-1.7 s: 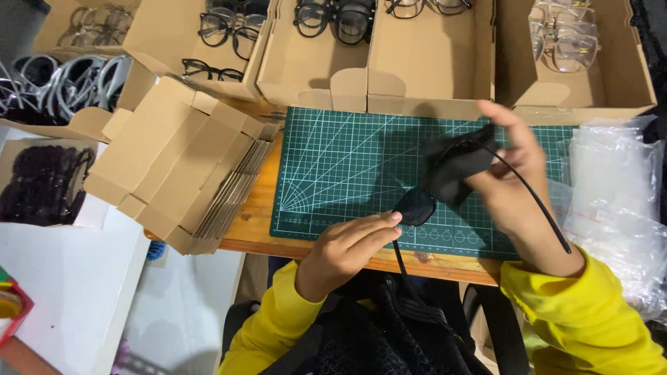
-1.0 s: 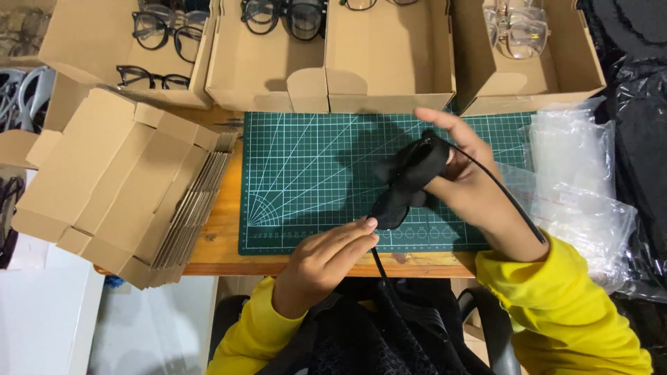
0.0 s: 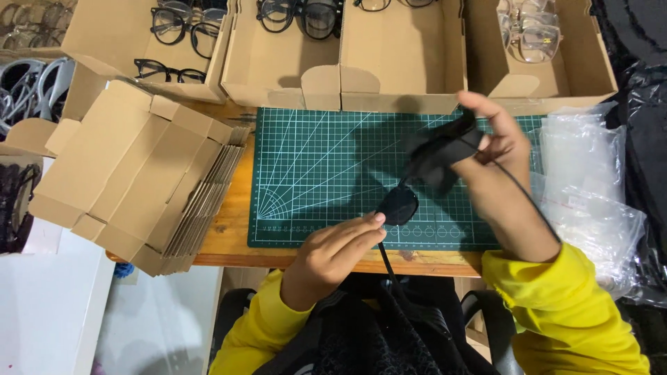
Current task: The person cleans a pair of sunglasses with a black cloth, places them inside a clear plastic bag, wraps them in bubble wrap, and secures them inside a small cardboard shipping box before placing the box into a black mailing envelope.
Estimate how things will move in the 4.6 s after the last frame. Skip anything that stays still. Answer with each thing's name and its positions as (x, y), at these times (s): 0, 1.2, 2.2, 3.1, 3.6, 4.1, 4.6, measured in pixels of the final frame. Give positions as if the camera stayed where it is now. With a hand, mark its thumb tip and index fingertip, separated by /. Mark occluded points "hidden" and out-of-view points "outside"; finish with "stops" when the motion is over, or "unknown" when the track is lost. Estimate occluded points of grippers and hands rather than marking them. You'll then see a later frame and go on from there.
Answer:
black sunglasses: (406, 181) (401, 164) (403, 169) (418, 195) (413, 195) (420, 218) (430, 179)
black cleaning cloth: (443, 154) (399, 191) (415, 190) (448, 158) (441, 159) (471, 150) (505, 123)
left hand: (374, 240)/(383, 234) (396, 216)/(392, 220) (393, 227)/(391, 229) (396, 255)/(396, 249) (397, 259)/(393, 254) (361, 233)/(369, 226) (347, 180)/(359, 165)
right hand: (438, 147)/(460, 98) (402, 193)/(414, 120) (410, 193)/(415, 138) (472, 146)/(469, 123) (458, 147)/(450, 123) (480, 133)/(486, 109) (502, 124)/(486, 93)

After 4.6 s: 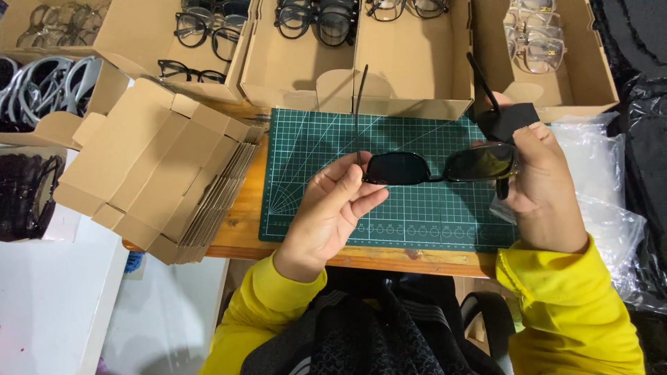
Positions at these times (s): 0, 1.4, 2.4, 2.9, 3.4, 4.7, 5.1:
black sunglasses: (437, 174) (465, 181) (460, 190) (461, 192) (428, 138) (455, 173) (474, 159)
black cleaning cloth: (509, 123) (536, 144) (422, 216) (412, 205) (457, 176) (508, 178) (526, 192)
left hand: (358, 171)/(370, 159) (387, 178)/(401, 160) (386, 186)/(398, 165) (387, 191)/(399, 168) (351, 186)/(346, 129) (372, 180)/(367, 149) (366, 173)/(359, 141)
right hand: (506, 123)/(491, 95) (536, 127)/(528, 90) (417, 203)/(439, 175) (413, 194)/(429, 171) (478, 175)/(463, 142) (523, 166)/(525, 161) (563, 192)/(557, 170)

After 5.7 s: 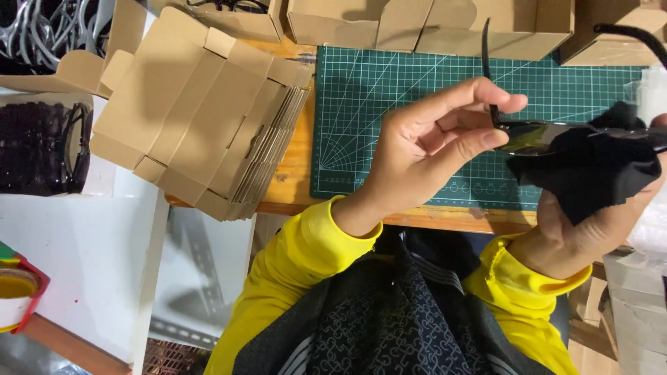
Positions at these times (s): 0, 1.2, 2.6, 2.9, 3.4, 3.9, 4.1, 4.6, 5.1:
black sunglasses: (594, 133) outside outside outside outside (655, 87) (660, 98) (641, 96) (625, 104)
black cleaning cloth: (594, 167) outside outside outside outside (664, 114) outside outside (645, 120)
left hand: (501, 139)/(509, 101) (620, 77)/(648, 23) (595, 79)/(612, 28) (597, 77)/(609, 35) (596, 87)/(607, 45) (566, 95)/(576, 53) (553, 101)/(565, 61) (534, 105)/(539, 65) (525, 112)/(534, 78)
right hand: (631, 160)/(666, 125) outside outside outside outside outside outside outside outside

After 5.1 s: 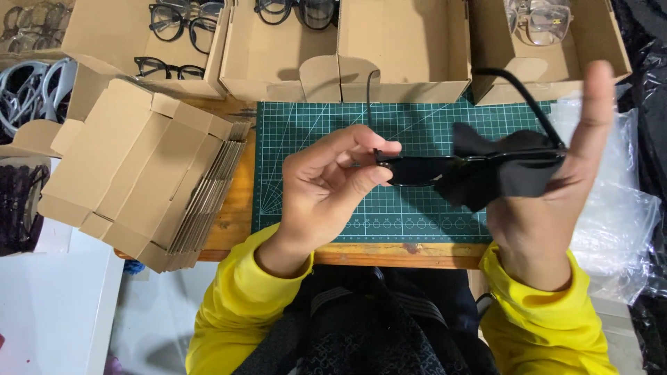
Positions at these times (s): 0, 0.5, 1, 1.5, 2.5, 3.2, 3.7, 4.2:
black sunglasses: (466, 160) (445, 169) (400, 172) (381, 173) (344, 200) (361, 203) stops
black cleaning cloth: (498, 170) (507, 173) (411, 209) (392, 211) (400, 173) (480, 152) (422, 156) (402, 169)
left hand: (386, 171)/(381, 144) (361, 169)/(361, 142) (403, 218)/(399, 187) (374, 209)/(369, 205) (296, 234)/(304, 238) (319, 235)/(329, 240) (325, 239)/(328, 239) (309, 237)/(314, 238)
right hand: (502, 169)/(601, 75) (499, 156)/(614, 96) (408, 214)/(413, 218) (391, 238)/(396, 233) (399, 169)/(408, 169) (458, 145)/(503, 139) (425, 147)/(418, 133) (407, 164)/(394, 155)

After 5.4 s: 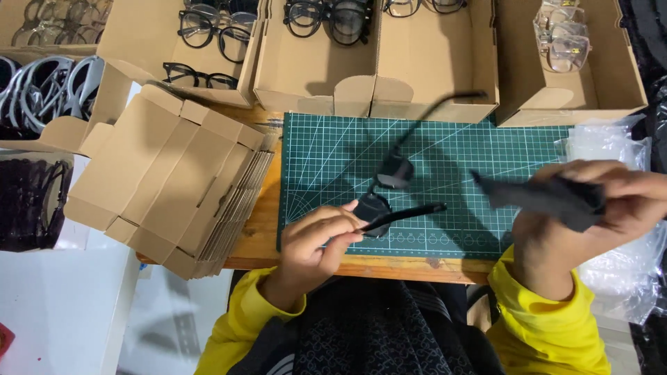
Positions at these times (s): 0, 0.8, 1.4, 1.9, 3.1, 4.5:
black sunglasses: (379, 191) (386, 185) (389, 184) (383, 186) (387, 178) (411, 213)
black cleaning cloth: (547, 198) (411, 249) (412, 250) (521, 216) (448, 158) (448, 158)
left hand: (359, 230)/(361, 229) (396, 239)/(396, 235) (398, 237)/(398, 233) (394, 237)/(388, 238) (325, 194)/(337, 181) (342, 205)/(333, 156)
right hand: (594, 167)/(609, 189) (408, 248)/(408, 236) (406, 247)/(412, 237) (516, 176)/(523, 189) (463, 186)/(449, 188) (478, 172)/(473, 136)

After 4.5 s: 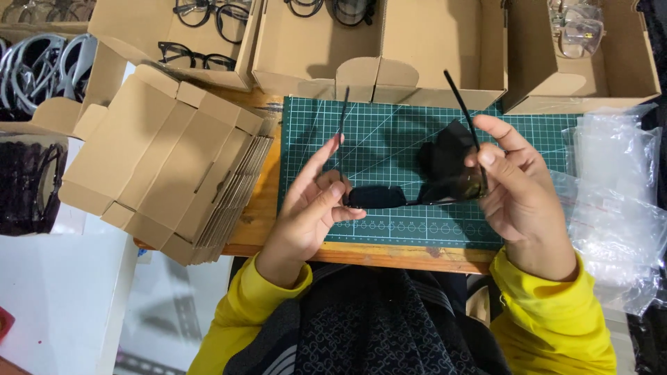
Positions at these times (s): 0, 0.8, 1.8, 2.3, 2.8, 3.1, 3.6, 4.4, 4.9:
black sunglasses: (413, 199) (409, 207) (560, 257) (593, 319) (595, 306) (582, 292) (492, 177) (512, 187) (474, 201)
clear plastic bag with red print: (604, 210) (604, 210) (604, 210) (604, 210) (633, 210) (561, 193) (377, 221) (373, 232) (368, 231)
left hand: (343, 190)/(334, 139) (345, 191)/(343, 163) (418, 247)/(439, 204) (622, 215)/(653, 198) (616, 214)/outside (556, 219)/(563, 169) (390, 223)/(398, 198) (389, 202)/(399, 189) (385, 202)/(391, 183)
right hand: (484, 157)/(479, 119) (408, 212)/(414, 191) (583, 294)/(569, 252) (583, 315)/(640, 332) (589, 302)/(645, 318) (570, 287)/(629, 296) (505, 191)/(535, 170) (518, 199)/(586, 175) (484, 210)/(550, 177)

